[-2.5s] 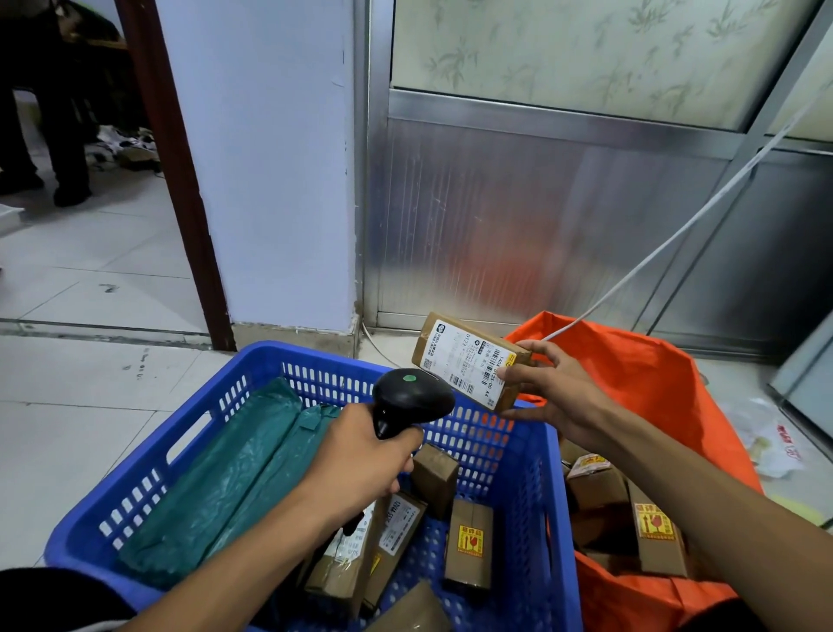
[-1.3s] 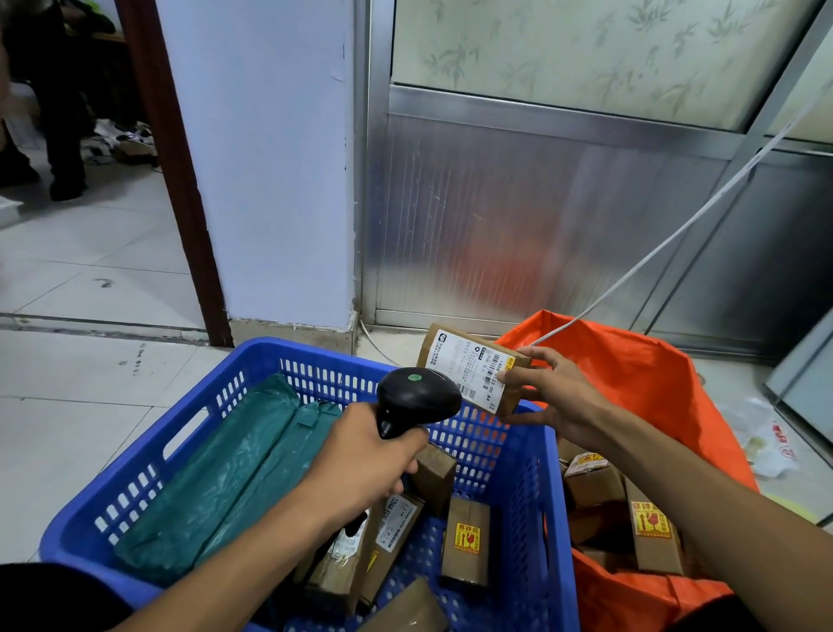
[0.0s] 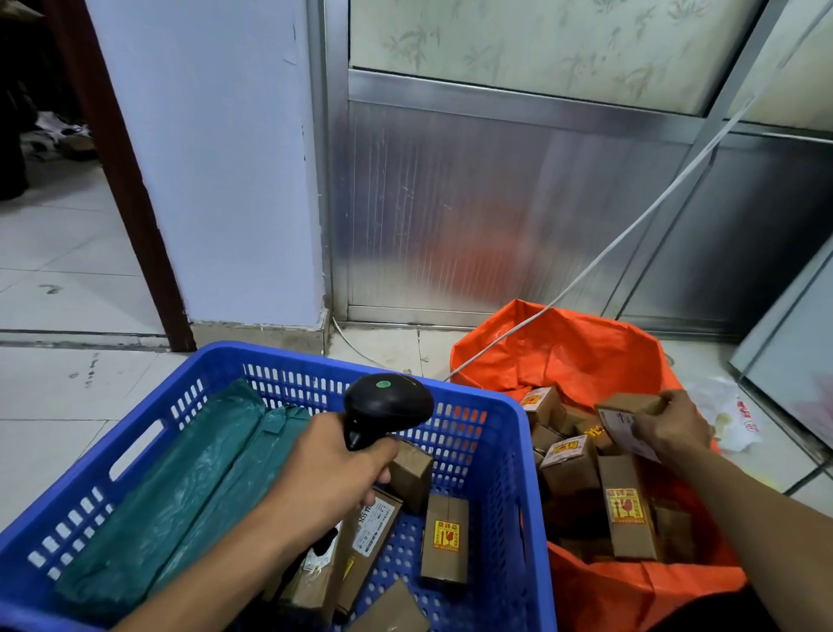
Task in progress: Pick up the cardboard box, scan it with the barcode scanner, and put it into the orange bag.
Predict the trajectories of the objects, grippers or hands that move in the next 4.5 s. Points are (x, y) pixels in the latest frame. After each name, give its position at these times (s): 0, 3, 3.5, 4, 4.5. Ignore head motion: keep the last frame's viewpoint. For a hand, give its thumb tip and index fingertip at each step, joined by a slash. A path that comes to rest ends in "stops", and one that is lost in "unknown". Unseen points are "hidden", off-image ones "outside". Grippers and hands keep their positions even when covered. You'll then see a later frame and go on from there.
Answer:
black barcode scanner: (385, 405) (327, 374) (329, 373) (353, 383) (363, 387)
flat cardboard box with large white label: (634, 424) (639, 444) stops
long cardboard box with label and fragile sticker: (316, 573) (346, 541) (369, 515) (393, 495) (397, 445)
left hand: (388, 440)/(385, 455) (334, 406)/(334, 425) (341, 406)/(339, 421) (362, 417)/(354, 425) (369, 421)/(360, 437)
right hand: (646, 416)/(660, 402) (340, 570)/(407, 535) (390, 573)/(436, 512) (448, 533)/(456, 452) (458, 473)/(452, 391)

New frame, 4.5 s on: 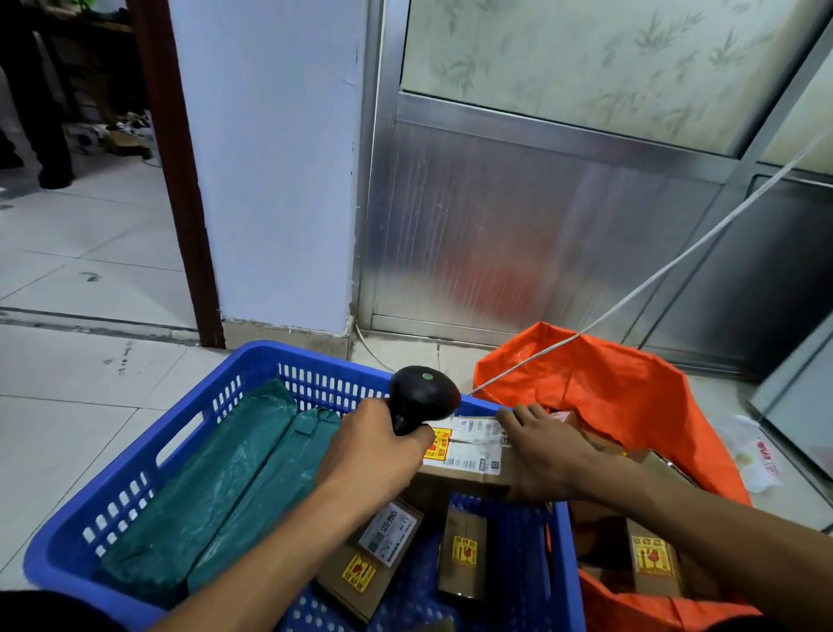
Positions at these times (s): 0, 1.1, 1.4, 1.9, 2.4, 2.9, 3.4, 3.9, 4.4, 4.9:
black barcode scanner: (422, 396) (440, 411) (441, 411) (443, 411) (444, 412) (446, 414) (427, 404) (456, 423) (468, 449) (458, 431)
long cardboard box with label and fragile sticker: (458, 453) (464, 373) (465, 372) (464, 374) (462, 376) (463, 377) (462, 378) (462, 382) (452, 411) (490, 431)
left hand: (428, 429)/(416, 443) (440, 442)/(432, 459) (441, 444)/(434, 462) (441, 445)/(443, 459) (444, 446)/(444, 456) (445, 448)/(446, 462) (430, 434)/(430, 451) (453, 458)/(431, 475) (458, 468)/(433, 480) (444, 457)/(423, 468)
right hand: (496, 487)/(492, 407) (504, 436)/(529, 368) (501, 434)/(530, 367) (496, 436)/(528, 367) (494, 438)/(528, 368) (494, 436)/(527, 368) (501, 439)/(526, 370) (508, 437)/(528, 363) (510, 453)/(506, 374) (504, 460)/(496, 379)

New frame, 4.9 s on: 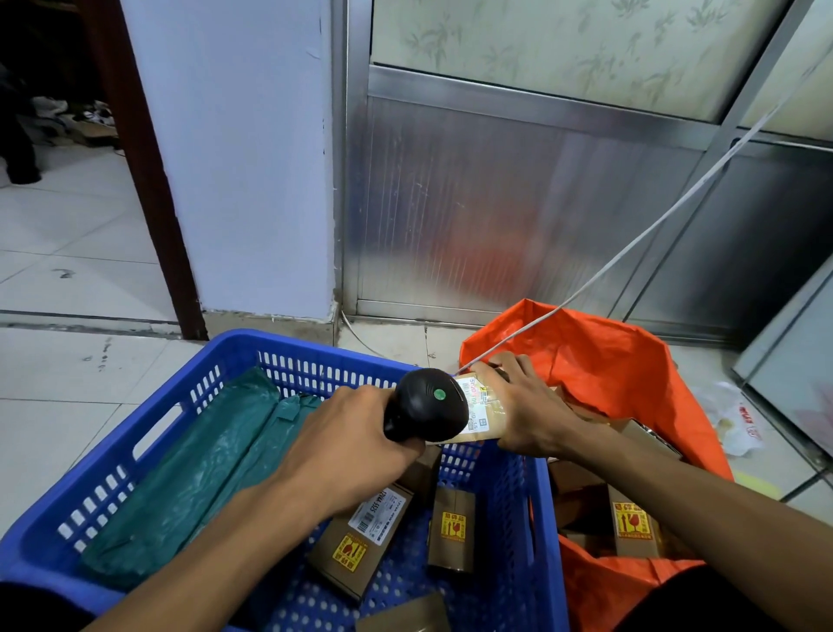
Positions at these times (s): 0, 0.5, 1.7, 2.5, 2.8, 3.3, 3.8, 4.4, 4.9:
black barcode scanner: (426, 407) (420, 399) (392, 373) (391, 373) (392, 377) (399, 384) (412, 389) (411, 403) (402, 389)
long cardboard box with label and fragile sticker: (469, 407) (469, 402) (441, 345) (441, 348) (440, 349) (443, 371) (453, 426) (442, 443) (498, 375)
left hand: (413, 433)/(388, 445) (417, 430)/(401, 438) (397, 408)/(393, 428) (395, 407)/(392, 425) (395, 412)/(391, 434) (394, 416)/(386, 434) (404, 428)/(396, 443) (399, 435)/(389, 443) (397, 421)/(386, 428)
right hand: (482, 435)/(473, 356) (477, 429)/(477, 348) (488, 402)/(511, 333) (478, 404)/(509, 334) (480, 405)/(508, 335) (504, 411)/(505, 328) (520, 441)/(495, 346) (511, 452)/(489, 369) (546, 424)/(575, 370)

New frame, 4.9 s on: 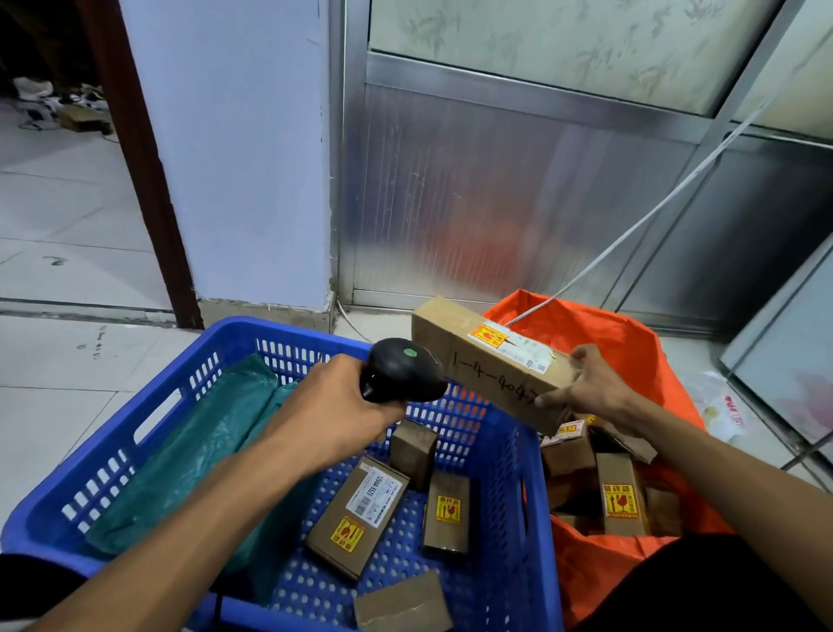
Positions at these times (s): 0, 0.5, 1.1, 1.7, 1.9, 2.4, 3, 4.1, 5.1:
black barcode scanner: (404, 371) (405, 373) (414, 373) (408, 377) (405, 376) (409, 375) (402, 367) (381, 369) (398, 369)
long cardboard box with label and fragile sticker: (495, 361) (556, 374) (639, 380) (580, 398) (567, 392) (532, 371) stops
cardboard box with handwritten 22-818: (402, 607) (402, 607) (402, 607) (402, 607) (402, 607) (402, 607) (402, 607) (384, 601) (355, 575)
left hand: (399, 403)/(388, 409) (400, 405)/(388, 414) (409, 406)/(401, 411) (405, 404)/(390, 417) (401, 405)/(388, 417) (405, 402)/(388, 415) (396, 395)/(384, 406) (378, 395)/(367, 411) (392, 399)/(383, 411)
right hand: (540, 408)/(569, 357) (579, 402)/(626, 383) (647, 403)/(717, 385) (578, 403)/(632, 373) (577, 417)/(608, 389) (517, 388)/(527, 394) (407, 578)/(403, 559) (430, 606)/(413, 555) (365, 581)/(385, 547)

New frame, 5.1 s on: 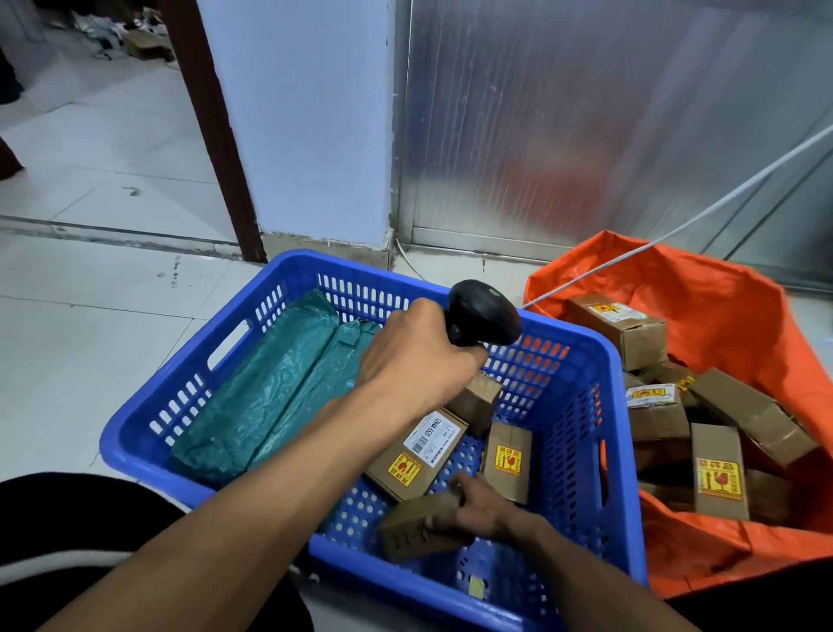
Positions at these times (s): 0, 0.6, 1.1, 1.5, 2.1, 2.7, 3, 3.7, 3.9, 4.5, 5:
black barcode scanner: (482, 314) (488, 313) (496, 309) (482, 302) (469, 288) (470, 290) (468, 289) (468, 292) (471, 293) (481, 301) (480, 309)
cardboard box with handwritten 22-818: (423, 525) (496, 392) (547, 321) (532, 310) (525, 308) (520, 308) (522, 307) (610, 292) (668, 324) (705, 370) (662, 377)
left hand: (473, 348)/(461, 361) (485, 348)/(468, 357) (491, 344)/(475, 352) (476, 338)/(468, 357) (474, 323)/(472, 340) (471, 327)/(474, 345) (473, 325)/(473, 340) (473, 329)/(470, 343) (473, 330)/(473, 345) (483, 336)/(481, 349) (482, 341)/(481, 352)
right hand: (426, 523)/(445, 491) (491, 359)/(506, 383) (562, 292)/(558, 330) (550, 285)/(532, 322) (544, 288)/(529, 318) (543, 287)/(526, 317) (546, 285)/(531, 318) (633, 279)/(631, 289) (689, 310)/(688, 324) (699, 373)/(749, 343) (695, 379)/(711, 374)

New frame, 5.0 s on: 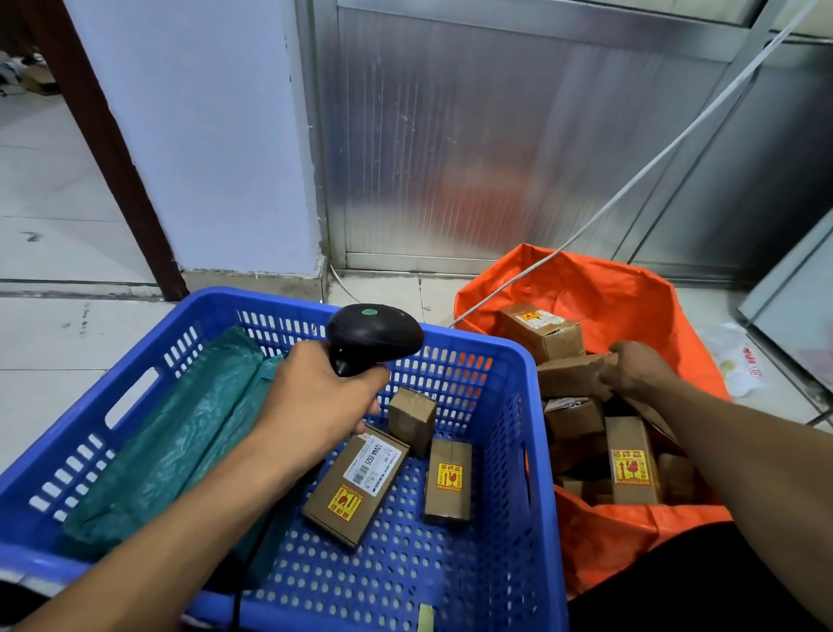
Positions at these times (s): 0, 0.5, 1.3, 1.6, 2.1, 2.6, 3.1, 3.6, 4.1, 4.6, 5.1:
black barcode scanner: (372, 336) (374, 338) (362, 342) (363, 344) (355, 355) (362, 351) (380, 338) (378, 324) (377, 321) (377, 331) (382, 334)
cardboard box with handwritten 22-818: (573, 378) (553, 379) (553, 379) (553, 379) (553, 379) (553, 379) (553, 379) (553, 379) hidden hidden hidden
small cardboard box with two fragile stickers: (448, 480) (448, 480) (445, 474) (447, 473) (449, 472) (448, 467) (453, 485) (447, 416) (458, 359) (459, 345) (464, 344)
left hand: (377, 367)/(376, 378) (376, 369)/(377, 384) (364, 374)/(362, 396) (366, 376)/(364, 396) (358, 384)/(354, 402) (363, 383)/(360, 397) (379, 373)/(373, 392) (381, 358)/(373, 373) (380, 356)/(377, 369) (377, 366)/(378, 380) (384, 367)/(384, 380)
right hand: (600, 376)/(614, 369) (581, 356)/(581, 368) (427, 516)/(442, 502) (437, 502)/(449, 477) (423, 504)/(465, 481) (429, 475)/(476, 462) (462, 440)/(463, 475) (464, 380)/(461, 408) (484, 332)/(473, 354) (498, 329)/(468, 349) (502, 330)/(471, 350)

